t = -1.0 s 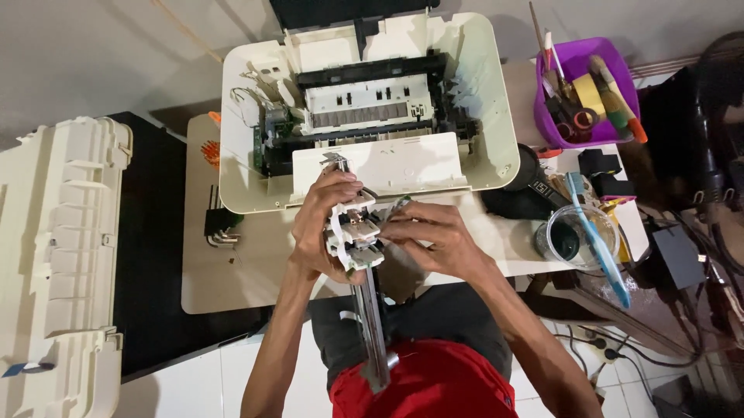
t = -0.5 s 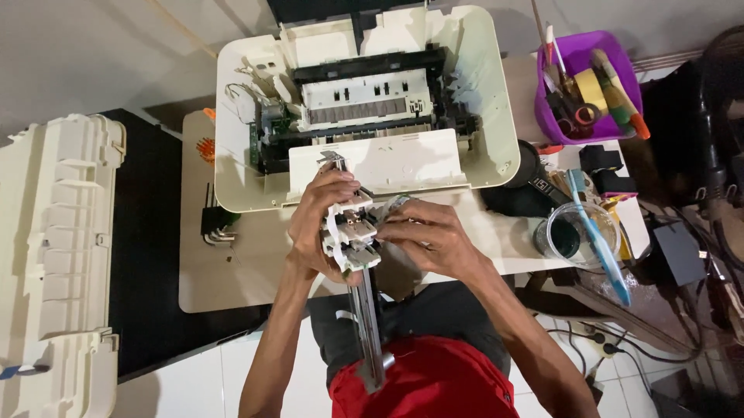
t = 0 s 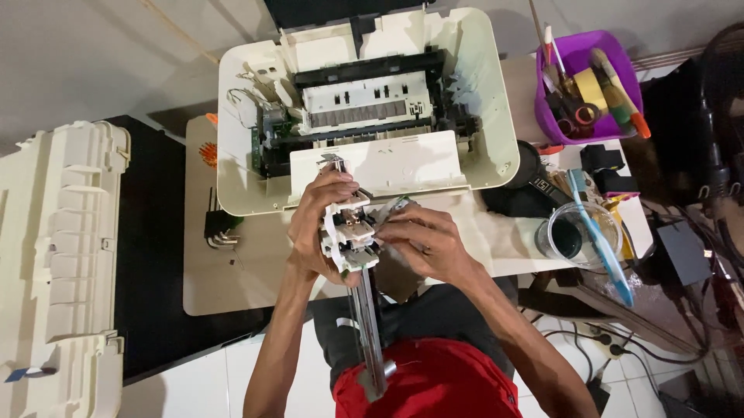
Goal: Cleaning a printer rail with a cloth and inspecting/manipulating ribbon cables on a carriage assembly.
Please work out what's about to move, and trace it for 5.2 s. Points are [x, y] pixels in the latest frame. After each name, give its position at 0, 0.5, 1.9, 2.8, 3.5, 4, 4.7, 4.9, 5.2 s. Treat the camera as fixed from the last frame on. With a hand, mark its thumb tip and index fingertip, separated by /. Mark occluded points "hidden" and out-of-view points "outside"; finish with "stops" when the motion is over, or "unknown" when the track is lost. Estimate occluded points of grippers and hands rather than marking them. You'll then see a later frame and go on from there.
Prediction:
printer carriage assembly with metal rail: [352, 240] [352, 241] [347, 240] [347, 241] [352, 241] [353, 246] [379, 278] [386, 285] [379, 299]
crumpled white cloth with green stains: [391, 209] [394, 209] [397, 202] [424, 206] [452, 207] [455, 210] [439, 214] stops
small red-handled screwdriver: hidden hidden hidden hidden [413, 228] [415, 229] [433, 247] stops
left hand: [374, 275]/[348, 200] [374, 273]/[346, 200] [364, 264]/[345, 198] [360, 275]/[342, 201] [368, 270]/[347, 202] [366, 276]/[344, 202] [389, 319]/[365, 237] [395, 322]/[375, 243] [394, 328]/[372, 252]
right hand: [386, 230]/[372, 230] [387, 229]/[373, 226] [391, 228]/[373, 228] [407, 228]/[394, 226] [428, 228]/[422, 228] [431, 240]/[424, 232] [385, 316]/[394, 299] [385, 327]/[391, 309] [418, 312]/[400, 286]

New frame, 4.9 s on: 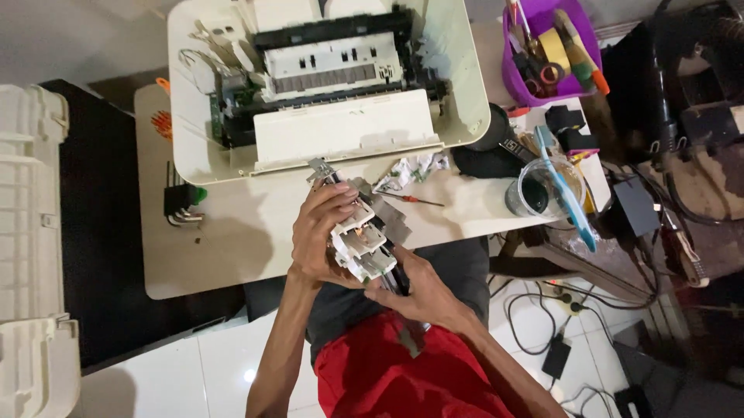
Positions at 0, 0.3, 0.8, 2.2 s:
printer carriage assembly with metal rail: [365, 246] [359, 253] [385, 265] [405, 267]
left hand: [376, 277]/[352, 201] [376, 280]/[349, 208] [398, 292]/[380, 218] [421, 306]/[408, 220]
right hand: [366, 290]/[371, 272] [398, 271]/[379, 249] [399, 258]/[377, 211] [406, 275]/[387, 219]

